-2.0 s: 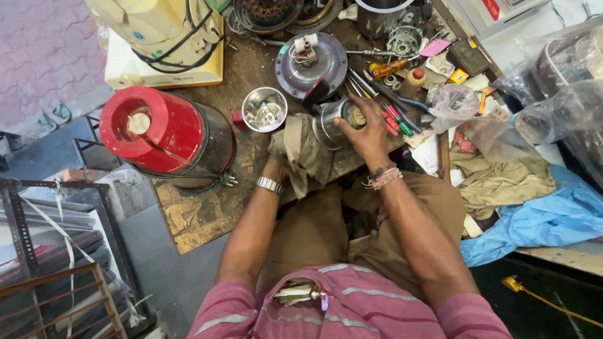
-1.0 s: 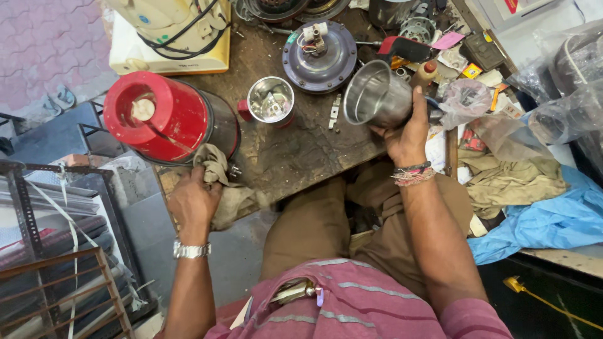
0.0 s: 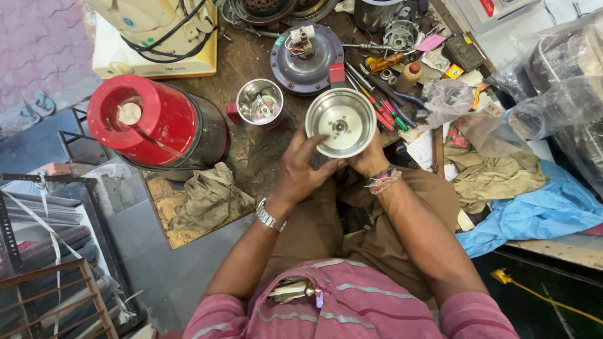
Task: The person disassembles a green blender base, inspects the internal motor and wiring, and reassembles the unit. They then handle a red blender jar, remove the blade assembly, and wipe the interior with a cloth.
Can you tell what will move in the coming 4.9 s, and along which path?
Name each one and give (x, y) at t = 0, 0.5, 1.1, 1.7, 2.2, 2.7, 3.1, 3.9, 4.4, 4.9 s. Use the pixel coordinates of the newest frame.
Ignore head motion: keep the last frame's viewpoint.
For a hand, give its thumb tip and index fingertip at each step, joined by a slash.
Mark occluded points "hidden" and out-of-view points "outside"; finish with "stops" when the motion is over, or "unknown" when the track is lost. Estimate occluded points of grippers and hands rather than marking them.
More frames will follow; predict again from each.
steel blender jar with red-black handle: (340, 122) (307, 106) (313, 107) (313, 107) (313, 98) (310, 97) (329, 114) (331, 147) (327, 146) (326, 159)
left hand: (340, 162)/(322, 132) (305, 137)/(294, 136) (284, 114)/(288, 123) (289, 117)/(288, 125) (286, 106)/(286, 113) (299, 111)/(292, 115) (324, 147)/(312, 132) (320, 177)/(311, 165) (316, 177)/(309, 164) (313, 192)/(310, 176)
right hand: (363, 111)/(342, 108) (349, 118)/(331, 111) (340, 127)/(340, 115) (343, 122)/(332, 119) (333, 125)/(338, 111) (338, 123)/(334, 112) (368, 102)/(356, 96) (324, 151)/(321, 146) (330, 152)/(322, 142) (317, 167)/(315, 159)

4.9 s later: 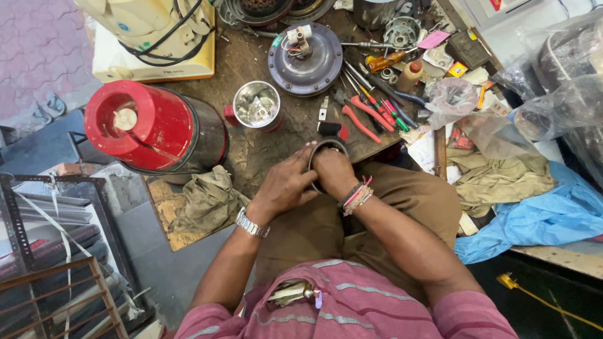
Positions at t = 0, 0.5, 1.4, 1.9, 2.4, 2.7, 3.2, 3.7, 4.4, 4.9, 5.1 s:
steel blender jar with red-black handle: (327, 158) (290, 159) (304, 108) (300, 88) (263, 99) (289, 132) (298, 159) (281, 161) (291, 157) (297, 158) (298, 158)
brass-coloured coupler with shaft: hidden hidden hidden (345, 119) (370, 133) (353, 131) (346, 133) (340, 135) stops
left hand: (314, 192)/(311, 176) (284, 186)/(274, 173) (281, 127)/(273, 129) (250, 90)/(256, 94) (273, 130)/(250, 133) (302, 163)/(279, 159) (301, 184)/(287, 178) (297, 187)/(249, 162) (305, 182)/(265, 154) (308, 182)/(268, 153) (310, 183)/(267, 153)
right hand: (320, 166)/(317, 158) (353, 137)/(357, 130) (340, 126)/(325, 125) (349, 124)/(354, 116) (378, 115)/(368, 117) (356, 121)/(350, 114) (347, 136)/(347, 125) (517, 209)/(537, 194) (536, 226)/(537, 217) (524, 182)/(529, 169) (370, 120)/(367, 113)

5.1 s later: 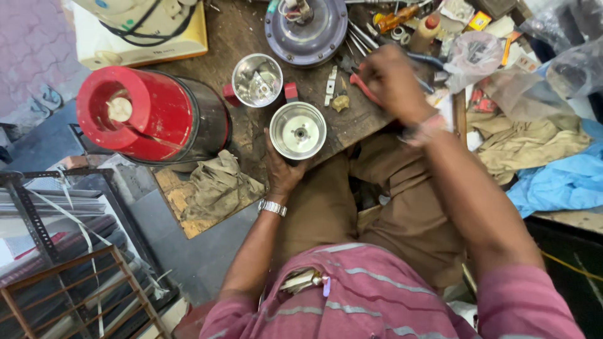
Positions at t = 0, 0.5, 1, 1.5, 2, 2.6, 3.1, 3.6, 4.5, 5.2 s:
steel blender jar with red-black handle: (298, 131) (296, 131) (295, 128) (296, 130) (299, 133) (303, 137) (332, 124) stops
brass-coloured coupler with shaft: (340, 103) (337, 102) (345, 83) (341, 85) (300, 86) stops
left hand: (313, 155)/(264, 130) (309, 154)/(261, 131) (310, 152)/(261, 128) (309, 152)/(262, 129) (312, 157)/(271, 132) (311, 156)/(271, 128) (318, 158)/(277, 127) stops
right hand: (370, 80)/(366, 72) (343, 102)/(343, 88) (354, 84)/(352, 75) (349, 86)/(345, 80) (324, 110)/(326, 98) (323, 128)/(322, 111) (356, 86)/(350, 72) (409, 78)/(414, 68) (410, 89)/(416, 83) (413, 67)/(416, 60)

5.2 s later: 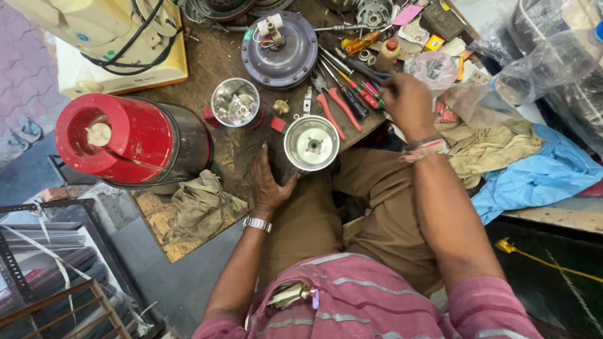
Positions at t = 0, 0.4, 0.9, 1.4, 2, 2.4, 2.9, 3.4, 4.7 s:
steel blender jar with red-black handle: (312, 143) (312, 143) (312, 143) (312, 143) (324, 133) stops
orange-handled screwdriver: (360, 43) (360, 43) (374, 34) (428, 57) (392, 107) (352, 121) (344, 117) (343, 118) (330, 93)
left hand: (298, 174)/(264, 144) (299, 174)/(265, 143) (297, 172)/(262, 142) (302, 173)/(262, 142) (324, 161)/(308, 131) (327, 159)/(309, 141) stops
right hand: (382, 91)/(385, 84) (352, 57)/(346, 46) (346, 44)/(345, 37) (468, 49)/(454, 48) (436, 81)/(400, 92) (387, 94)/(369, 104) (371, 89)/(357, 100) (365, 91)/(352, 101) (321, 76)/(323, 83)

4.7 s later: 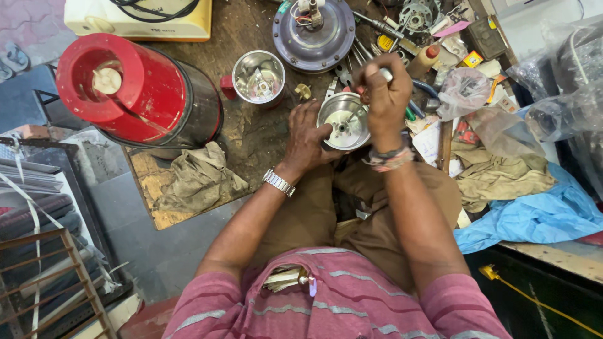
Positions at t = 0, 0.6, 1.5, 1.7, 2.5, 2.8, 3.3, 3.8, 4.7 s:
orange-handled screwdriver: (375, 85) (367, 81) (371, 76) (383, 88) (368, 81) (377, 85) (367, 63) (384, 80) (367, 82)
left hand: (344, 152)/(329, 130) (342, 153)/(330, 132) (347, 149)/(332, 128) (346, 151)/(333, 130) (347, 149)/(334, 125) (346, 150)/(333, 127) (358, 116)/(352, 79) (360, 111)/(363, 101) (359, 110)/(361, 101)
right hand: (372, 65)/(369, 73) (349, 68)/(350, 85) (360, 64)/(356, 59) (391, 54)/(382, 62) (355, 75)/(372, 89) (394, 66)/(378, 69) (367, 56)/(359, 51) (362, 72)/(373, 56) (354, 93)/(367, 65)

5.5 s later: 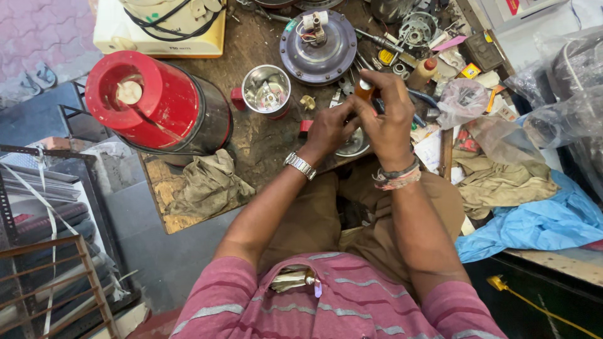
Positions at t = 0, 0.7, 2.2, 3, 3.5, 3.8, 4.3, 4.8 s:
steel blender jar with red-black handle: (351, 137) (350, 137) (351, 134) (350, 131) (348, 124) (349, 124) (341, 123) (346, 124)
orange-handled screwdriver: (364, 91) (364, 95) (368, 86) (365, 97) (369, 115) (376, 118) (365, 107) (368, 107)
left hand: (359, 121)/(355, 108) (358, 120)/(357, 110) (363, 126)/(354, 114) (363, 130)/(352, 124) (362, 138)/(362, 130) (365, 134)/(361, 132) (363, 123)/(355, 126) (355, 155)/(340, 124)
right hand: (353, 96)/(366, 70) (351, 100)/(361, 74) (358, 90)/(372, 59) (355, 105)/(360, 72) (368, 96)/(365, 103) (386, 95)/(379, 108) (368, 89)/(363, 87) (381, 76)/(367, 90)

